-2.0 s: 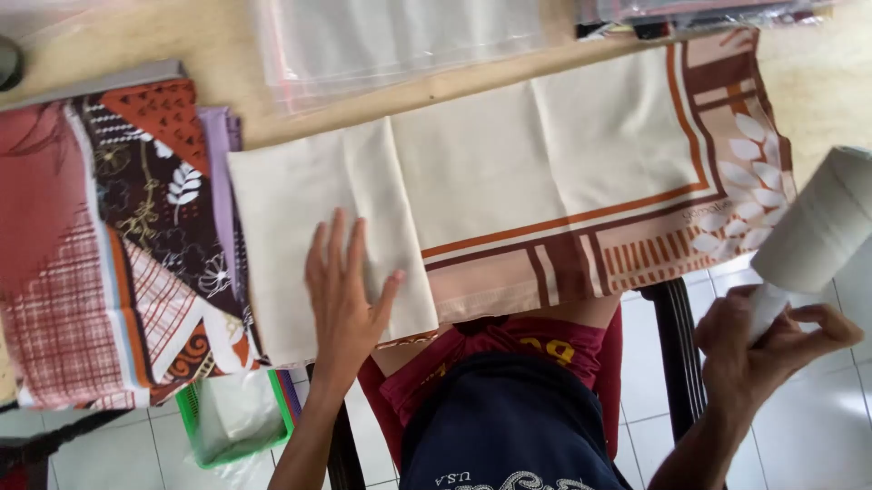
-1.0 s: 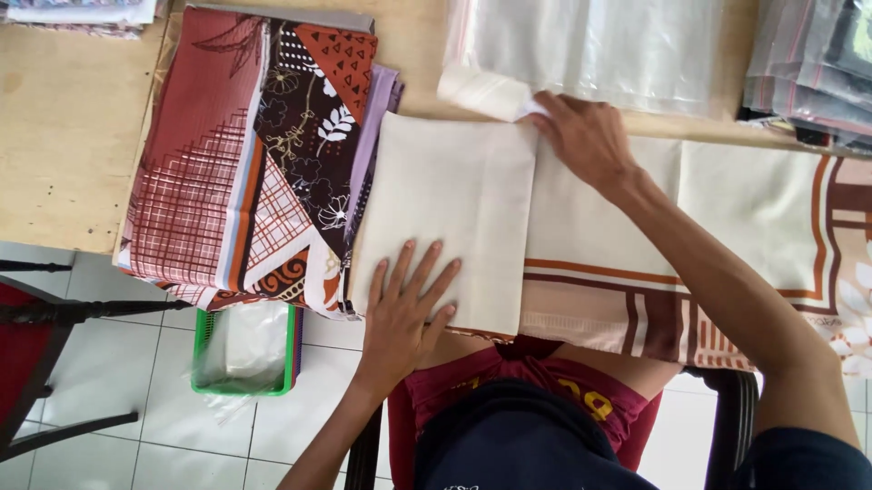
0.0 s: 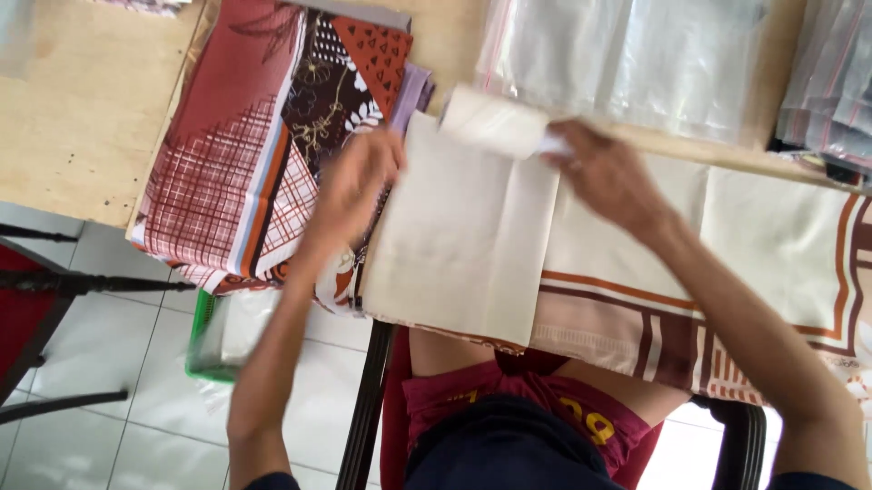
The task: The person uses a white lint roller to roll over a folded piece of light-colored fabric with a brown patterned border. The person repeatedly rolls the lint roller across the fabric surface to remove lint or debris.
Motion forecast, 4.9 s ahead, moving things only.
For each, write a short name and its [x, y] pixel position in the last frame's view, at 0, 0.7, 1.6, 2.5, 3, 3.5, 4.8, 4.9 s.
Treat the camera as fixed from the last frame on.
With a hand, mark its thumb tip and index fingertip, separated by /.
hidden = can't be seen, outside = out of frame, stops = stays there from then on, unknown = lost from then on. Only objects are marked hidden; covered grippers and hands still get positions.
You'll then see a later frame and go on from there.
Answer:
white lint roller: [505, 125] [421, 349] [622, 142] [595, 363] [603, 308] [688, 241] [653, 338] [638, 382]
left hand: [383, 155]/[401, 169] [471, 149]/[469, 149] [542, 385]/[578, 336] [582, 171]/[574, 164] [583, 177]/[580, 160] [586, 173]/[602, 161] [773, 187]/[766, 177] [777, 184]/[767, 180]
right hand: [546, 155]/[547, 128] [504, 336]/[461, 323] [666, 162]/[663, 148] [637, 388]/[639, 349] [654, 333]/[651, 305] [739, 275]/[739, 253] [710, 361]/[695, 341] [698, 392]/[690, 376]

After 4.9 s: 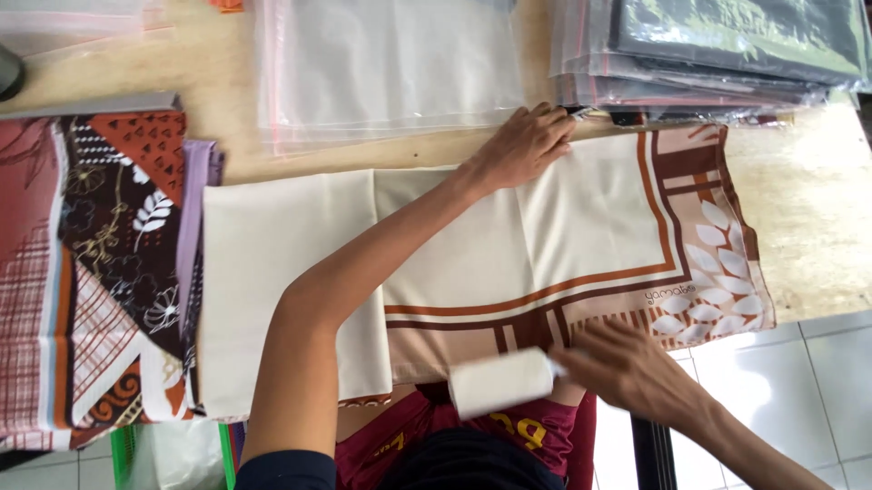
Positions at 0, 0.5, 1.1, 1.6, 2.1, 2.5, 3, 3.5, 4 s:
white lint roller: [514, 380] [637, 319] [712, 262] [724, 256] [524, 268] [502, 363] [487, 313] [552, 342] [443, 225]
left hand: [571, 146]/[562, 144] [644, 147]/[709, 130] [703, 123]/[723, 129] [699, 137]/[743, 139] [547, 218]/[575, 177] [552, 212]/[576, 171] [552, 206]/[577, 169] [557, 253]/[578, 209] [514, 406]/[561, 360]
right hand: [571, 367]/[553, 356] [670, 293]/[686, 284] [764, 300]/[765, 285] [771, 286]/[777, 286] [566, 291]/[572, 266] [560, 379]/[552, 353] [537, 331]/[531, 303] [610, 351]/[600, 313] [486, 221]/[480, 208]

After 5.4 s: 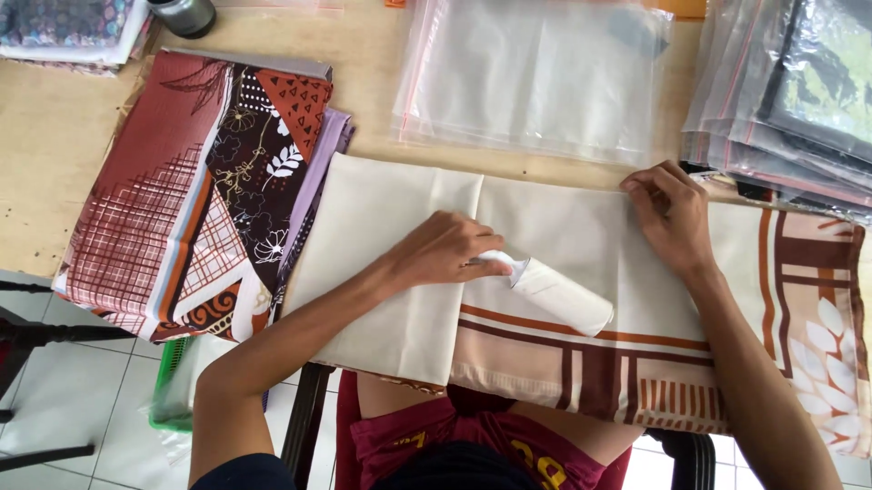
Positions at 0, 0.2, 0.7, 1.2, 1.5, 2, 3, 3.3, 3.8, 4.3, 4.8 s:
white lint roller: [552, 290] [565, 239] [561, 235] [548, 221] [555, 181] [562, 161] [655, 174] [648, 179] [660, 173] [642, 200] [545, 222]
left hand: [510, 270]/[484, 258] [518, 237]/[493, 226] [507, 234]/[494, 213] [501, 219]/[470, 211] [511, 191]/[480, 185] [511, 183]/[486, 181] [592, 403]/[610, 373] [603, 384]/[617, 396] [599, 389]/[606, 405] [529, 385]/[552, 380] [468, 343]/[441, 256]
right hand: [633, 183]/[624, 191] [626, 188]/[618, 192] [622, 230]/[616, 197] [658, 267]/[655, 210] [655, 273]/[652, 212] [655, 268]/[662, 214] [688, 208]/[688, 197] [682, 210]/[687, 198] [696, 204]/[699, 198] [664, 242]/[676, 223] [587, 244]/[582, 227]

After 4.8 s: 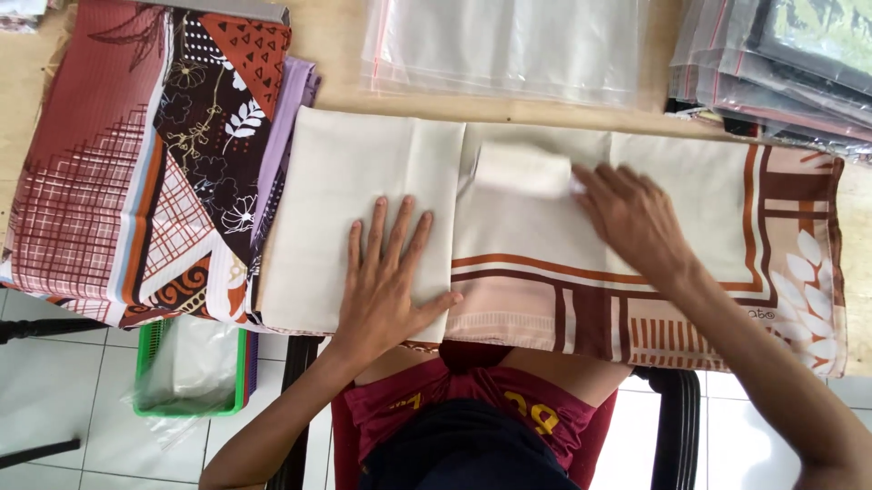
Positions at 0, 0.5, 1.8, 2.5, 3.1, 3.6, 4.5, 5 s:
white lint roller: [534, 173] [512, 245] [509, 334] [636, 357] [600, 333] [468, 321] [501, 313] [559, 342]
left hand: [464, 302]/[430, 215] [432, 268]/[426, 216] [506, 150]/[508, 131] [511, 158]/[507, 134] [508, 158]/[506, 135] [504, 160]/[492, 161] [498, 156]/[483, 168] [499, 152]/[483, 167]
right hand: [578, 193]/[572, 176] [565, 262]/[548, 243] [498, 398]/[493, 381] [601, 411]/[583, 404] [586, 391]/[564, 390] [466, 375]/[452, 361] [496, 372]/[485, 369] [536, 403]/[536, 383]

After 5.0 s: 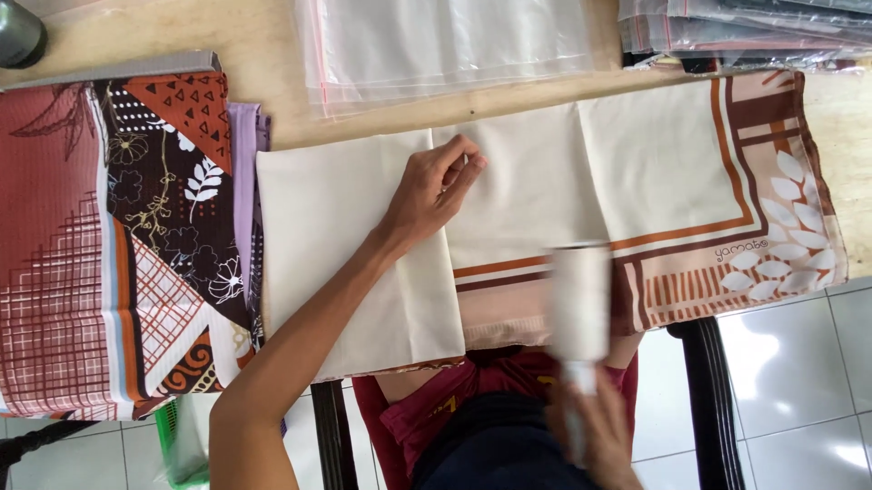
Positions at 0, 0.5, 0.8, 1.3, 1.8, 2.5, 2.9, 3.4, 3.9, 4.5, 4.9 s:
white lint roller: [579, 321] [625, 306] [708, 309] [517, 152] [227, 160] [161, 103] [170, 59] [279, 34] [388, 18] outside [526, 13]
cream fabric with brown patterned border: [548, 225] [548, 225] [548, 225] [548, 225] [548, 225] [505, 250] [471, 272] [523, 265] [585, 258] [596, 232] [597, 212]
left hand: [481, 160]/[467, 177] [480, 162]/[470, 179] [474, 158]/[467, 175] [329, 310]/[301, 291] [301, 346]/[281, 356] [245, 367]/[259, 363] [186, 396]/[205, 378] [295, 379]/[315, 365] [408, 364]/[421, 357] [564, 319]/[575, 305] [590, 307]/[606, 302]
right hand: [573, 387]/[567, 366] [618, 365]/[602, 354] [645, 368]/[634, 357] [549, 195]/[590, 208] [282, 160]/[280, 143] [226, 133]/[226, 134] [152, 74]/[140, 76] [235, 53]/[214, 15] [341, 25]/[363, 37] [504, 47]/[493, 44] [545, 79]/[535, 97]

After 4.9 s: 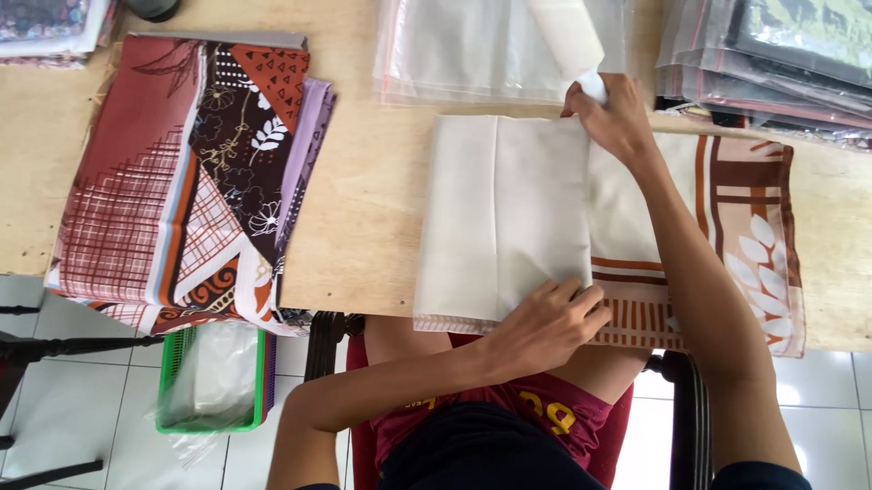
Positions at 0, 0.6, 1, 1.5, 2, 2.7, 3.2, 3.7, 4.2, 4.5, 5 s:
white lint roller: [571, 41] [520, 94] [533, 77] [637, 61] [619, 74] [590, 103] [580, 108] [476, 197] [495, 83] [465, 194] [470, 97]
left hand: [580, 314]/[597, 311] [571, 316]/[603, 317] [576, 339]/[600, 328] [572, 212]/[559, 190] [568, 451]/[567, 436] [576, 211]/[582, 204] [574, 441]/[576, 426] [511, 360]/[539, 289] [495, 338]/[541, 290] [483, 308]/[540, 286] [513, 365]/[541, 285]
right hand: [578, 100]/[567, 116] [552, 124]/[556, 112] [559, 115]/[563, 103] [615, 108]/[625, 123] [605, 118]/[635, 144] [608, 140]/[611, 143] [601, 138]/[605, 151] [517, 205]/[511, 188] [530, 112]/[532, 95] [509, 200]/[505, 190] [504, 117]/[507, 98]

